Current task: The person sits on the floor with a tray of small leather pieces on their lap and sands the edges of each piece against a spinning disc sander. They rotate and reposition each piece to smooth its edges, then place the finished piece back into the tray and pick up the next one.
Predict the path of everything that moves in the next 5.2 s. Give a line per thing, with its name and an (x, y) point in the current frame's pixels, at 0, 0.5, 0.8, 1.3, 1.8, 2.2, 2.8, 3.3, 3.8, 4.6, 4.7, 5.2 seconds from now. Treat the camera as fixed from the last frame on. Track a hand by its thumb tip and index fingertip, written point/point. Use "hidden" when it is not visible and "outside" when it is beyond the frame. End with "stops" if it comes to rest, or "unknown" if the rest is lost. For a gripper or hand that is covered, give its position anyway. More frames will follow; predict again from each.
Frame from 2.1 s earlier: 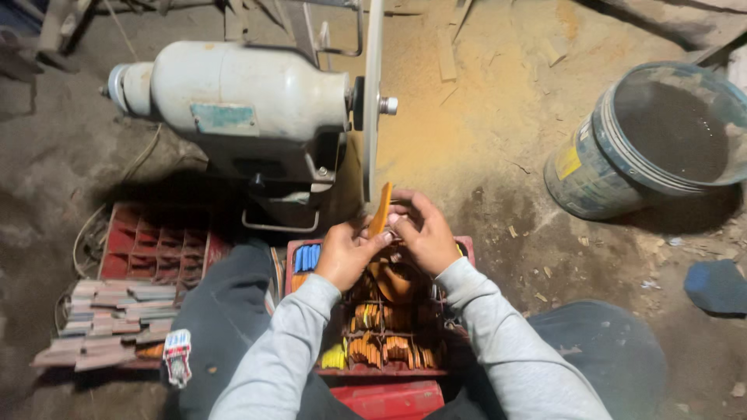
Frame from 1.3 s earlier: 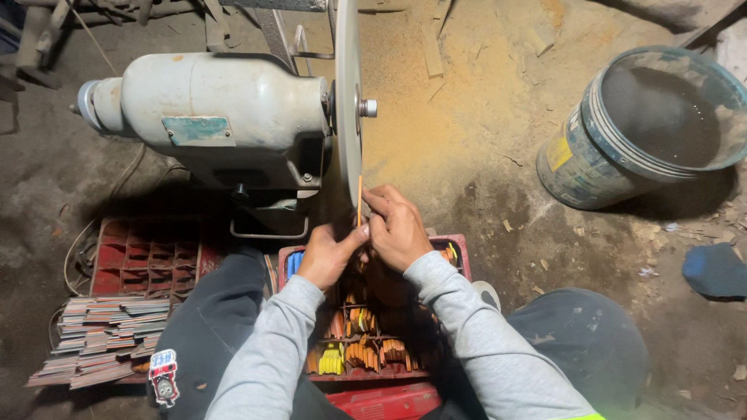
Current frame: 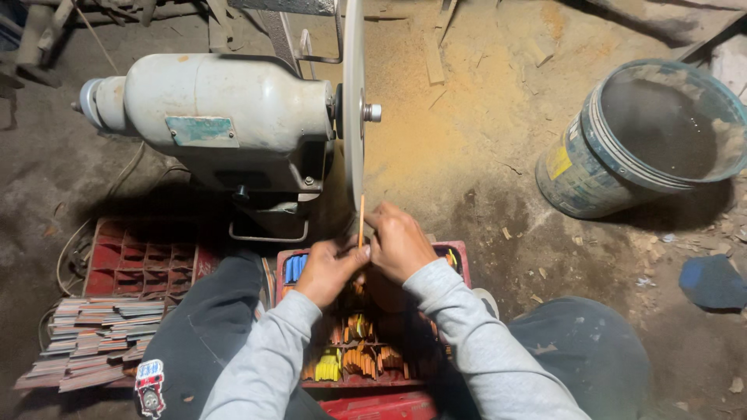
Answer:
curved orange leather piece: (362, 219) (368, 209) (363, 195) (361, 234) (365, 243) (363, 208) (380, 247) (366, 194) (363, 197) (365, 192) (364, 191) (363, 225)
left hand: (370, 250)/(373, 247) (375, 236)/(374, 226) (368, 223)/(370, 224) (371, 266)/(372, 254) (372, 270)/(354, 253) (365, 243)/(368, 239) (379, 263)/(356, 232) (372, 226)/(372, 225) (368, 227)/(370, 229) (370, 221)/(373, 223) (368, 221)/(371, 223) (373, 254)/(376, 255)
right hand: (380, 237)/(363, 216) (382, 223)/(372, 200) (376, 208)/(364, 183) (379, 247)/(366, 232) (384, 247)/(374, 233) (378, 227)/(366, 206) (396, 251)/(396, 231) (389, 207)/(371, 188) (384, 211)/(367, 192) (383, 202)/(367, 185) (383, 202)/(366, 186) (383, 232)/(368, 219)

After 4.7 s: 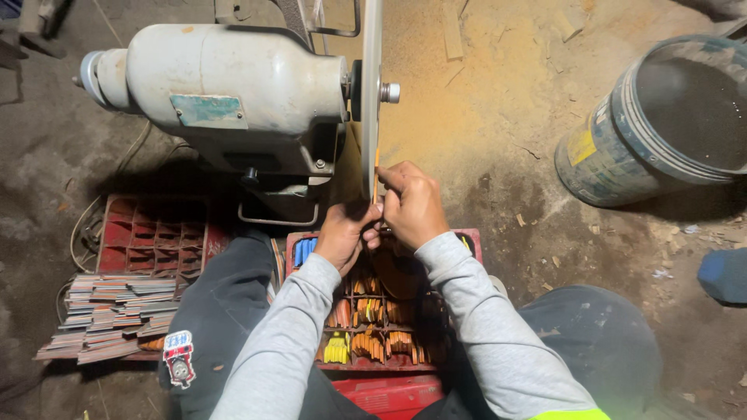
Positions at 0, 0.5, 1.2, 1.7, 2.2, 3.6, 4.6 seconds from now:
curved orange leather piece: (376, 175) (374, 209) (378, 171) (384, 209) (378, 176) (381, 172) (391, 200)
left hand: (379, 206)/(382, 208) (383, 239)/(387, 240) (383, 202)/(386, 206) (374, 231)/(363, 216) (379, 206)/(379, 210) (382, 205)/(384, 209) (393, 228)/(388, 215)
right hand: (396, 187)/(378, 170) (394, 217)/(379, 203) (397, 184)/(381, 168) (409, 224)/(395, 217) (392, 190)/(380, 168) (395, 191)/(379, 168) (415, 212)/(403, 206)

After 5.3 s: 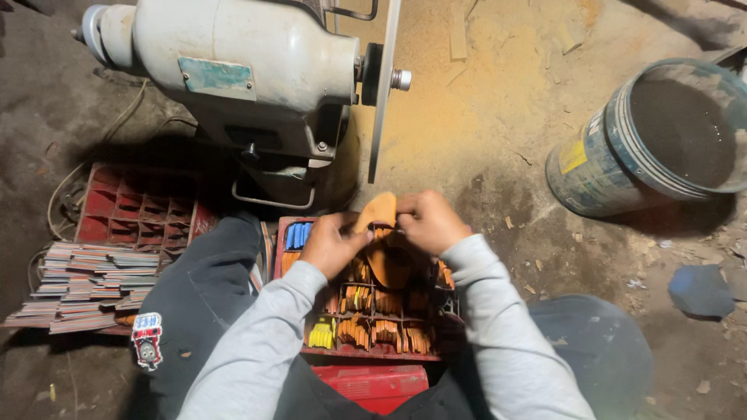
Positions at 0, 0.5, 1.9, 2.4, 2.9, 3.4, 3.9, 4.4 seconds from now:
curved orange leather piece: (378, 211) (390, 201) (375, 213) (410, 231) (420, 231) hidden hidden hidden
curved orange leather piece: (389, 266) (389, 266) (389, 266) (389, 266) (389, 266) (396, 229) (383, 182) (379, 163)
left hand: (373, 232)/(365, 216) (387, 247)/(373, 209) (368, 235)/(356, 226) (371, 273)/(388, 249) (367, 267)/(388, 256) (389, 245)/(385, 221) (381, 211)/(380, 201) (378, 198)/(377, 200)
right hand: (402, 215)/(383, 211) (391, 213)/(403, 211) (402, 220)/(388, 207) (422, 225)/(417, 217) (417, 239)/(417, 232) (414, 204)/(415, 215) (396, 188)/(387, 172) (392, 182)/(379, 158)

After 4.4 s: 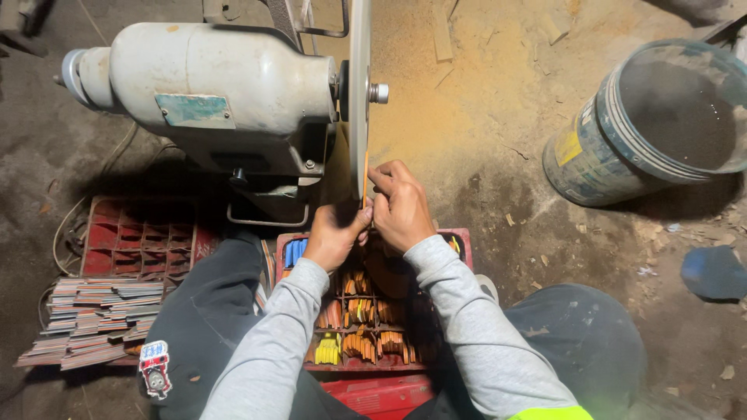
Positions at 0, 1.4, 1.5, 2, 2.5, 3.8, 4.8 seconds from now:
curved orange leather piece: (365, 178) (366, 215) (365, 226) (366, 177) (368, 220) (369, 222) (365, 197)
left hand: (373, 210)/(373, 211) (373, 245)/(374, 230) (367, 253)/(356, 233) (371, 208)/(371, 214) (375, 246)/(374, 230) (367, 252)/(362, 229) (372, 227)/(375, 218)
right hand: (385, 193)/(370, 169) (378, 226)/(367, 213) (387, 229)/(375, 225) (375, 193)/(365, 172) (382, 227)/(373, 216) (391, 226)/(375, 219) (389, 208)/(375, 185)

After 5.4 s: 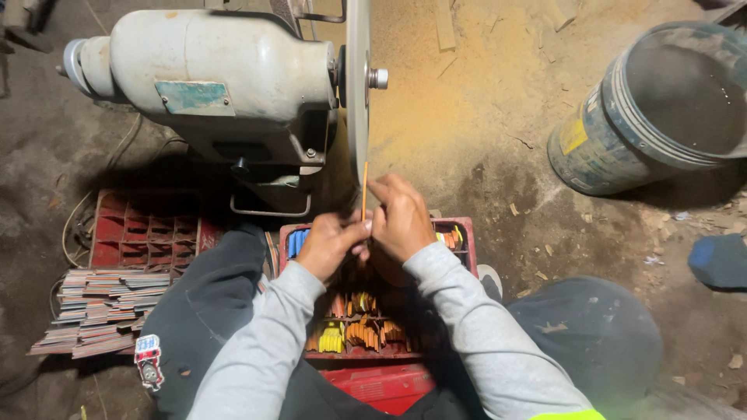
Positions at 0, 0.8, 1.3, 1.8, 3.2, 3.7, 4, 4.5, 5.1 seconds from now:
curved orange leather piece: (364, 191) (375, 214) (369, 169) (371, 203) (378, 192) (376, 210) (380, 203) (377, 183) (368, 185)
left hand: (370, 224)/(377, 223) (383, 238)/(362, 209) (378, 196)/(379, 196) (386, 230)/(382, 225) (389, 219)/(386, 198) (381, 235)/(370, 215) (378, 236)/(353, 200) (380, 214)/(379, 198) (373, 218)/(379, 215)
right hand: (384, 207)/(370, 180) (401, 191)/(395, 185) (391, 178)/(373, 158) (390, 207)/(375, 200) (399, 197)/(386, 189) (398, 197)/(391, 210) (399, 216)/(403, 209) (390, 191)/(382, 176) (386, 200)/(372, 178)

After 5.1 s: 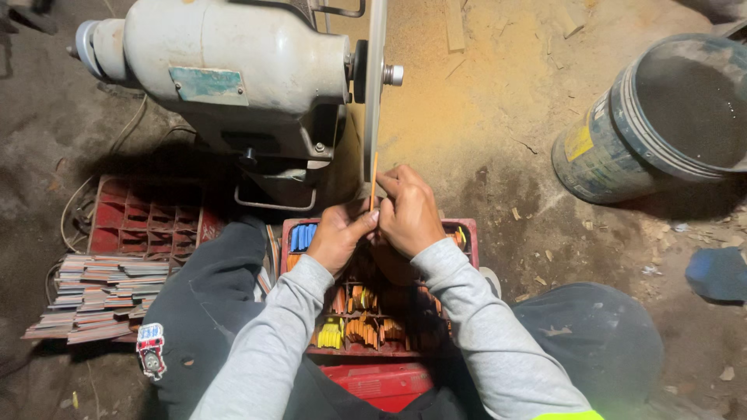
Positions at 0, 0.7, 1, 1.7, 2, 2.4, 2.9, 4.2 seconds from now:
curved orange leather piece: (373, 182) (377, 166) (383, 202) (384, 180) (376, 171) (398, 236) (414, 228) hidden
curved tan-orange leather piece: (395, 266) (395, 266) (395, 266) (395, 266) (395, 266) (395, 266) (395, 266) (418, 242)
left hand: (377, 216)/(383, 212) (381, 200)/(385, 193) (368, 228)/(364, 204) (385, 211)/(390, 200) (381, 200)/(384, 200) (392, 259)/(394, 252) outside (352, 272)/(344, 261)
right hand: (391, 198)/(378, 175) (397, 178)/(382, 155) (414, 200)/(402, 195) (400, 197)/(390, 172) (392, 189)/(381, 166) (411, 241)/(406, 226) (429, 224)/(427, 214) (389, 267)/(388, 240)

